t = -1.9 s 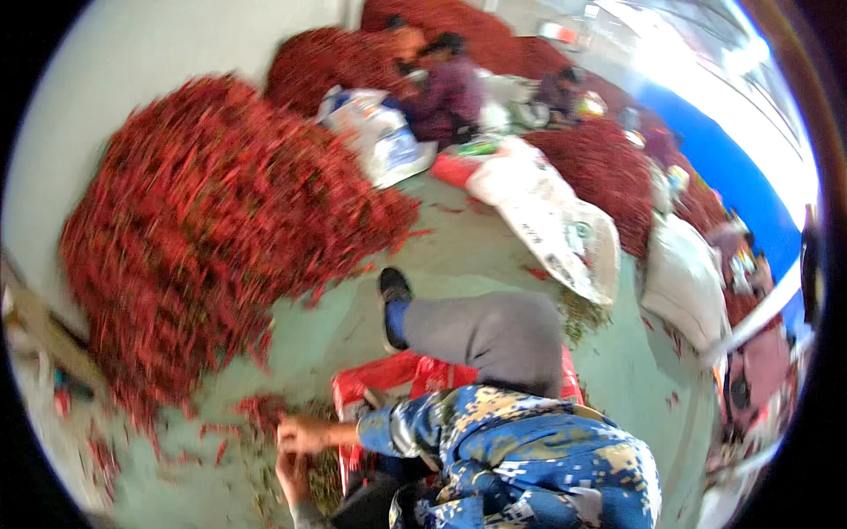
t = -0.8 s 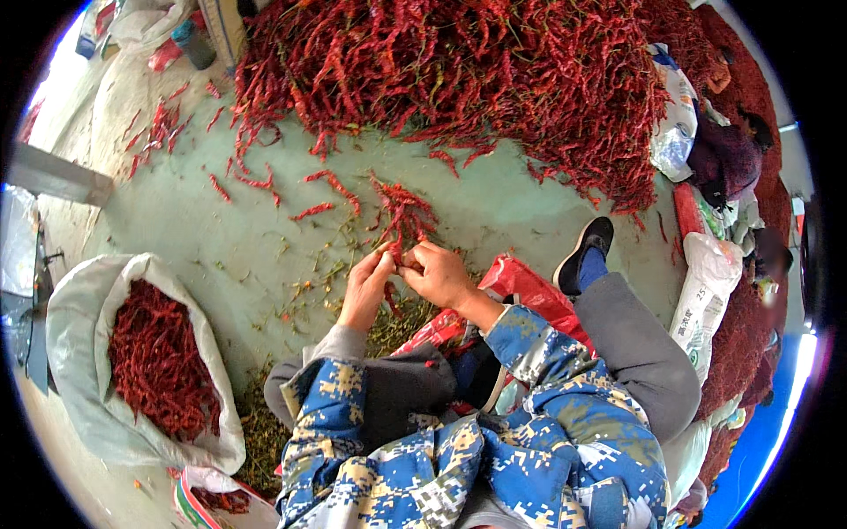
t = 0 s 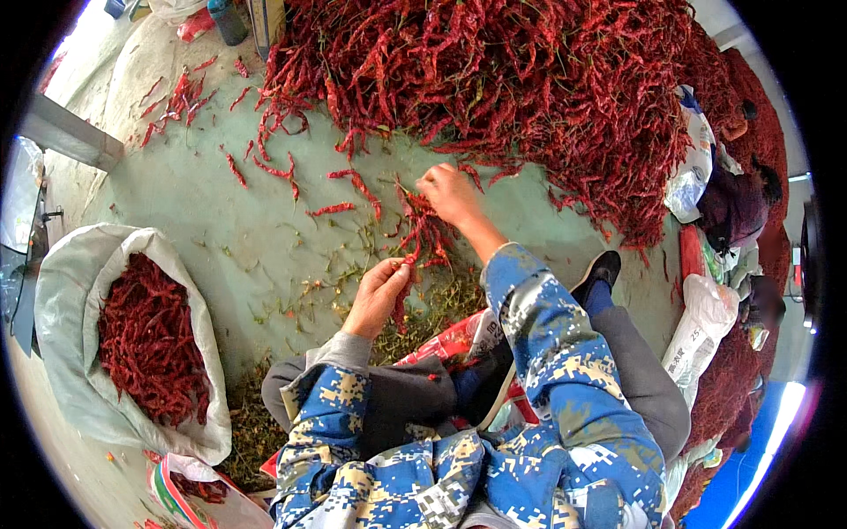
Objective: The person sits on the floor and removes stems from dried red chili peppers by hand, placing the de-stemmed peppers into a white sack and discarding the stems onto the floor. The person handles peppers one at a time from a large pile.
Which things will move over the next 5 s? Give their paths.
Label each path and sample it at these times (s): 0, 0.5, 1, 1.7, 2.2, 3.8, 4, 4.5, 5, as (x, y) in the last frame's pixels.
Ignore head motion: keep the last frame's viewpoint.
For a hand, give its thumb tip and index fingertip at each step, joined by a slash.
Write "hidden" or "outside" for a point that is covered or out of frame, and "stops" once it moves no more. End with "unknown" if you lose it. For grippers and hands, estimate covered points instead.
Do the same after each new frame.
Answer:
bunch of dried red chilies: (402, 291) (403, 296) (401, 296) (384, 282) (383, 281) (375, 275) (364, 268) (356, 272) (363, 278)
left hand: (406, 271)/(413, 276) (412, 271)/(417, 259) (406, 266)/(408, 268) (382, 258)/(387, 255) (390, 261)/(390, 263) (371, 251)/(366, 248) (350, 247)/(346, 238) (349, 249)/(346, 230) (363, 255)/(355, 241)
right hand: (419, 186)/(427, 186) (432, 232)/(429, 235) (393, 182)/(401, 180) (392, 262)/(396, 257) (395, 236)/(395, 243) (421, 219)/(428, 219) (415, 256)/(405, 261) (393, 283)/(387, 276) (430, 266)/(431, 244)

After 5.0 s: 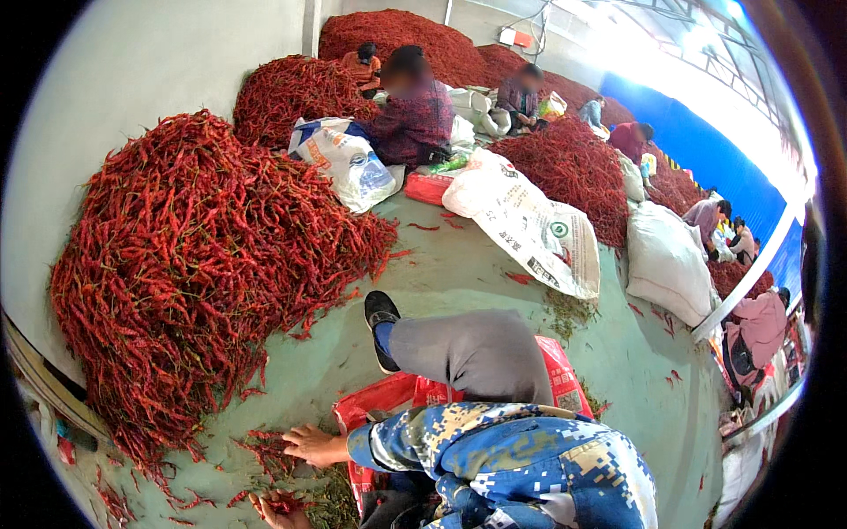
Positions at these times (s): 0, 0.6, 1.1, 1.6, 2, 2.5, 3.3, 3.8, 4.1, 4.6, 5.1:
bunch of dried red chilies: (281, 504) (279, 502) (294, 510) (296, 509) (297, 509) (317, 515) (353, 524) (353, 503) (342, 511) (314, 513) (356, 505)
left hand: (262, 496)/(253, 494) (259, 493)/(271, 497) (278, 500)/(272, 497) (293, 491)/(286, 482) (306, 491)/(301, 485) (321, 492)/(316, 486) (334, 511)/(331, 510) (343, 494)/(340, 492) (333, 497)/(332, 496) (319, 499)/(316, 496) (345, 495)/(342, 494)
right hand: (304, 454)/(287, 446) (288, 439)/(291, 429) (292, 446)/(298, 445) (309, 489)/(303, 485) (320, 490)/(322, 487) (308, 455)/(313, 457) (328, 435)/(321, 440) (351, 490)/(354, 489) (302, 437)/(299, 434) (316, 486)/(313, 480) (333, 486)/(335, 485)

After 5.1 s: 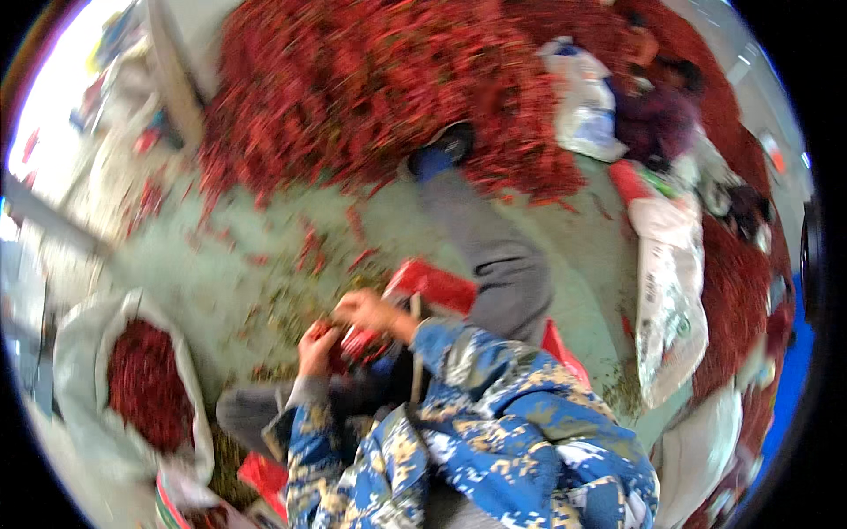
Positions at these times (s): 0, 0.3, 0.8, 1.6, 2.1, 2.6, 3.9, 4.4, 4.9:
bunch of dried red chilies: (333, 346) (331, 336) (321, 325) (315, 327) (313, 321) (320, 328) (320, 327) (324, 323) (328, 336)
left hand: (335, 332)/(334, 329) (337, 321)/(335, 321) (323, 310)/(321, 303) (313, 311)/(310, 309) (308, 304)/(308, 302) (319, 312)/(319, 310) (319, 311)/(318, 305) (328, 311)/(327, 302) (336, 318)/(334, 313)
right hand: (335, 316)/(337, 317) (334, 311)/(341, 314) (317, 237)/(317, 228) (316, 261)/(313, 255) (325, 290)/(327, 287) (324, 294)/(325, 297) (330, 275)/(330, 270) (334, 289)/(336, 290) (338, 248)/(343, 247)

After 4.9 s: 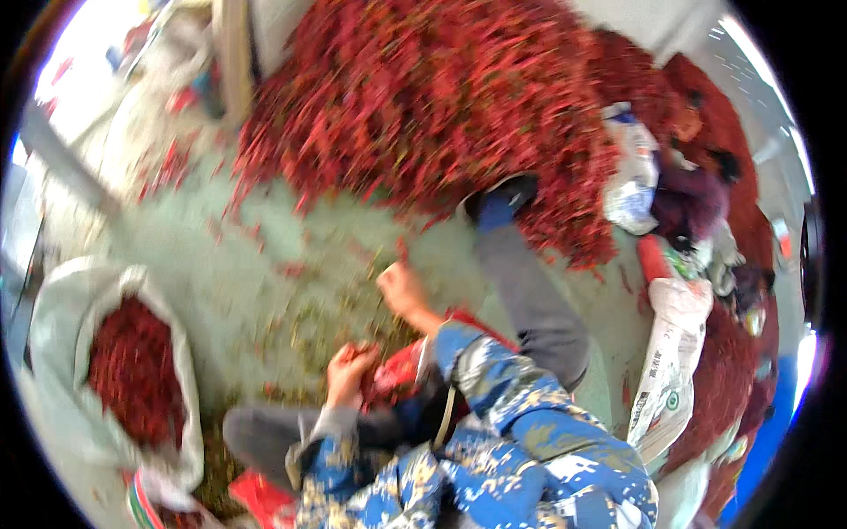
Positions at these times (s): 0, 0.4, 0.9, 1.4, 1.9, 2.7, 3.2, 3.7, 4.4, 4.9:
bunch of dried red chilies: (360, 370) (346, 359) (356, 359) (358, 355) (359, 351) (358, 366) (364, 366) (370, 363) (362, 350) (389, 380)
long dried red chili: (402, 250) (402, 250) (402, 250) (404, 256) (383, 326) hidden hidden hidden hidden hidden
thin dried red chili: (406, 294) (406, 294) (406, 294) (406, 294) (406, 294) (406, 294) (389, 326) hidden hidden hidden
short dried red chili: (398, 228) (398, 228) (398, 228) (398, 228) (398, 228) (398, 228) (398, 228) (398, 228) (378, 314) hidden
tapered dried red chili: (347, 253) (344, 255) (350, 286) (360, 326) (352, 319) hidden hidden hidden hidden hidden
left hand: (373, 353)/(370, 347) (351, 351)/(345, 335) (363, 347)/(356, 345) (365, 347)/(352, 338) (363, 342)/(356, 328) (363, 350)/(365, 345) (370, 349)/(370, 339) (375, 355)/(363, 349) (370, 340)/(359, 317) (395, 367)/(396, 359)
right hand: (381, 276)/(386, 276) (360, 277)/(364, 271) (371, 350)/(365, 341) (404, 245)/(411, 249) (385, 299)/(387, 306) (410, 283)/(415, 284) (400, 335)/(409, 329) (401, 311)/(403, 315) (381, 289)/(382, 296) (374, 284)/(383, 281)

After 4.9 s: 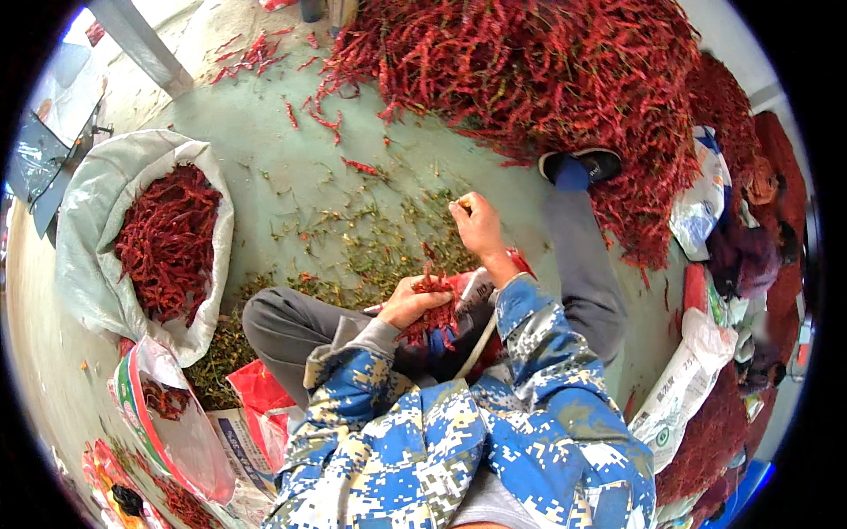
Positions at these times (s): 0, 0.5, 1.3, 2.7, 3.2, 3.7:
bunch of dried red chilies: (434, 307) (402, 270) (410, 284) (412, 283) (399, 295) (405, 292)
left hand: (444, 294)/(447, 287) (399, 246)/(402, 237) (419, 270)/(416, 260) (413, 259)/(412, 251) (394, 280)/(410, 285) (400, 271)/(406, 267)
right hand: (448, 206)/(456, 207) (387, 175)/(394, 172) (469, 210)/(471, 198) (427, 274)/(429, 262) (445, 249)/(430, 256) (423, 228)/(427, 229)

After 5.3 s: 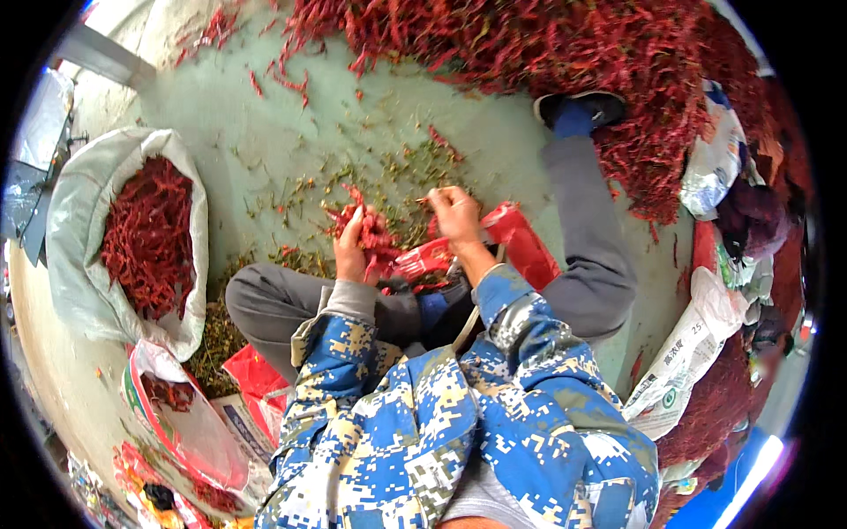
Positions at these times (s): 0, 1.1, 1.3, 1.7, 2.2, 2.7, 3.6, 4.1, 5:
bunch of dried red chilies: (368, 235) (414, 258) (418, 258) (341, 256) (309, 295) (358, 276) hidden hidden hidden
left hand: (361, 212)/(371, 211) (410, 235)/(411, 226) (422, 239)/(425, 225) (344, 237)/(337, 228) (295, 278)/(292, 267) (360, 264)/(354, 252) (149, 236)/(140, 243) (391, 291)/(386, 276) (422, 260)/(429, 250)
right hand: (429, 189)/(427, 198) (429, 207)/(426, 214) (423, 212)/(422, 213) (421, 252)/(419, 240) (387, 258)/(391, 249) (379, 262)/(383, 255) (403, 276)/(393, 262) (451, 289)/(453, 277) (434, 272)/(431, 286)

